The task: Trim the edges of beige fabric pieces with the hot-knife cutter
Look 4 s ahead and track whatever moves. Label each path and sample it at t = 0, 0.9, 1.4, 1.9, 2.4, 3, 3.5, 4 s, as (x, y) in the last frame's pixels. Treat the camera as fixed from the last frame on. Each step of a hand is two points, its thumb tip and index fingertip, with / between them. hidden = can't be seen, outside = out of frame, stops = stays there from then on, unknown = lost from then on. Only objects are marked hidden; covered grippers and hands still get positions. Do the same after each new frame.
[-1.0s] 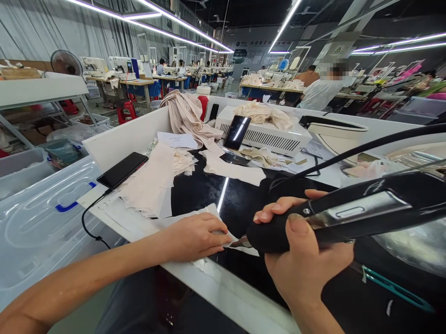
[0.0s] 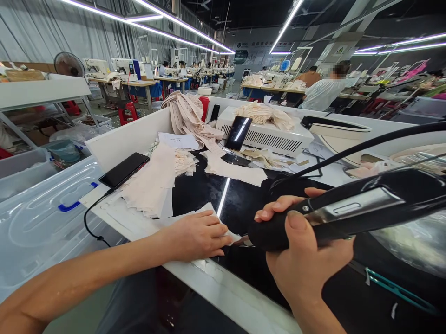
black hot-knife cutter: (341, 212) (333, 207) (372, 200) (429, 189) stops
beige fabric piece: (201, 217) (199, 216) (202, 239) (227, 203) (236, 170) (232, 175) stops
left hand: (221, 252)/(228, 239) (222, 254)/(229, 240) (229, 231)/(224, 228) (231, 168)/(236, 161) (228, 153)/(221, 150) (220, 168)/(215, 161) (222, 175)/(219, 169) (218, 172)/(216, 167)

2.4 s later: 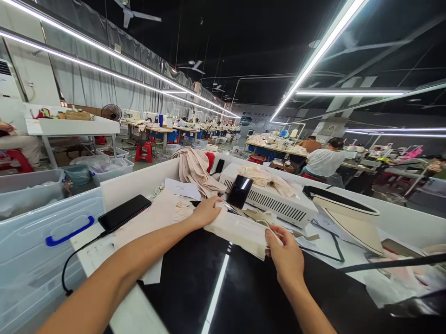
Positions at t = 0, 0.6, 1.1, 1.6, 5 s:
beige fabric piece: (236, 229) (232, 234) (234, 235) (231, 234) (225, 234)
left hand: (228, 210)/(221, 204) (219, 224)/(214, 214) (221, 233)/(218, 224) (216, 229)/(215, 222) (202, 268)/(183, 274)
right hand: (263, 222)/(264, 228) (255, 232)/(262, 228) (245, 243)/(248, 236) (242, 246)/(246, 242) unknown

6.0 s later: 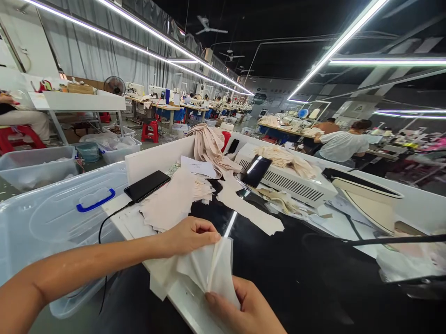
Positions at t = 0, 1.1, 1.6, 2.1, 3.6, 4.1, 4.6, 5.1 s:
black hot-knife cutter: (431, 293) (431, 293) hidden hidden (337, 295) hidden hidden (337, 294)
beige fabric piece: (202, 271) (224, 261) (217, 253) (218, 253) (219, 250) stops
left hand: (222, 237)/(214, 245) (229, 295)/(227, 282) (239, 311)/(227, 307) (239, 302)/(227, 306) (233, 287)/(236, 310) (231, 292)/(235, 305) (231, 288)/(234, 294) (230, 289)/(233, 300)
right hand: (202, 284)/(210, 301) (300, 294)/(256, 258) unknown

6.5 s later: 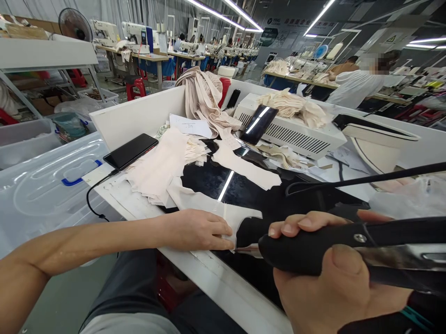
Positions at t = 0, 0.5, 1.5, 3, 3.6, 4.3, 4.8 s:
black hot-knife cutter: (364, 250) (364, 250) (421, 269) outside outside outside (437, 258)
beige fabric piece: (213, 206) (213, 206) (211, 221) (192, 218) (195, 217) (198, 217) (201, 216)
left hand: (220, 239)/(228, 246) (213, 233)/(230, 243) (212, 255)/(218, 263) (242, 246)/(239, 243) (244, 244)/(241, 243) (234, 243)/(231, 246) (232, 239)/(227, 249)
right hand: (315, 221)/(354, 214) (313, 219)/(353, 211) (335, 232)/(385, 219) (355, 215)/(385, 211) (355, 221)/(386, 217) (351, 227)/(396, 223) (354, 221)/(407, 219)

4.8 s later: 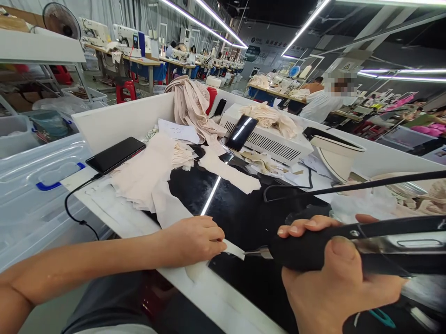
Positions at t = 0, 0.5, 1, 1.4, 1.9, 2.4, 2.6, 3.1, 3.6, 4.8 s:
black hot-knife cutter: (369, 247) (352, 236) (353, 240) (355, 249) (366, 256) (363, 259) (361, 266) (359, 268) (356, 269) (353, 256)
left hand: (216, 241)/(211, 251) (222, 248)/(217, 254) (221, 242)/(215, 250) (218, 242)/(212, 252) (212, 243)/(212, 251) (208, 239)/(218, 245) (199, 240)/(211, 247) (196, 238)/(203, 249) (221, 277)/(214, 250) (210, 274)/(217, 251)
right hand: (313, 219)/(351, 216) (296, 212)/(333, 208) (304, 216)/(343, 213) (310, 224)/(338, 216) (316, 229)/(349, 222) (306, 228)/(346, 226) (306, 232)/(353, 233) (309, 232)/(357, 236) (306, 233)/(355, 234) (299, 225)/(339, 225)

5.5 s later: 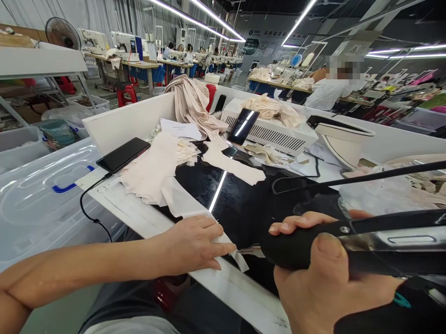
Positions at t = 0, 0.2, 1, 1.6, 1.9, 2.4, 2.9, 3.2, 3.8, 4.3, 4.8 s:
black hot-knife cutter: (359, 243) (351, 243) (341, 219) (343, 215) (344, 224) (327, 222) (316, 211) (312, 209) (322, 199) (353, 207) (350, 238)
beige fabric piece: (198, 214) (197, 214) (198, 216) (197, 216) (197, 214) (198, 213) (201, 214) (201, 214) (201, 214) (209, 227) (207, 212)
left hand: (219, 271)/(227, 247) (219, 271)/(225, 248) (222, 277)/(228, 252) (221, 278)/(228, 253) (222, 270)/(222, 247) (217, 269)/(220, 250) (221, 270)/(222, 250) (222, 271)/(221, 251) (221, 270)/(222, 250) (202, 233)/(217, 238) (205, 219)/(206, 224)
right hand: (303, 214)/(348, 213) (304, 215)/(349, 213) (291, 203)/(328, 195) (281, 200)/(314, 196) (281, 204)/(322, 202) (283, 201)/(320, 193) (275, 194)/(309, 186) (279, 190)/(310, 183) (281, 184)/(321, 173) (288, 186)/(345, 184) (306, 212)/(341, 205)

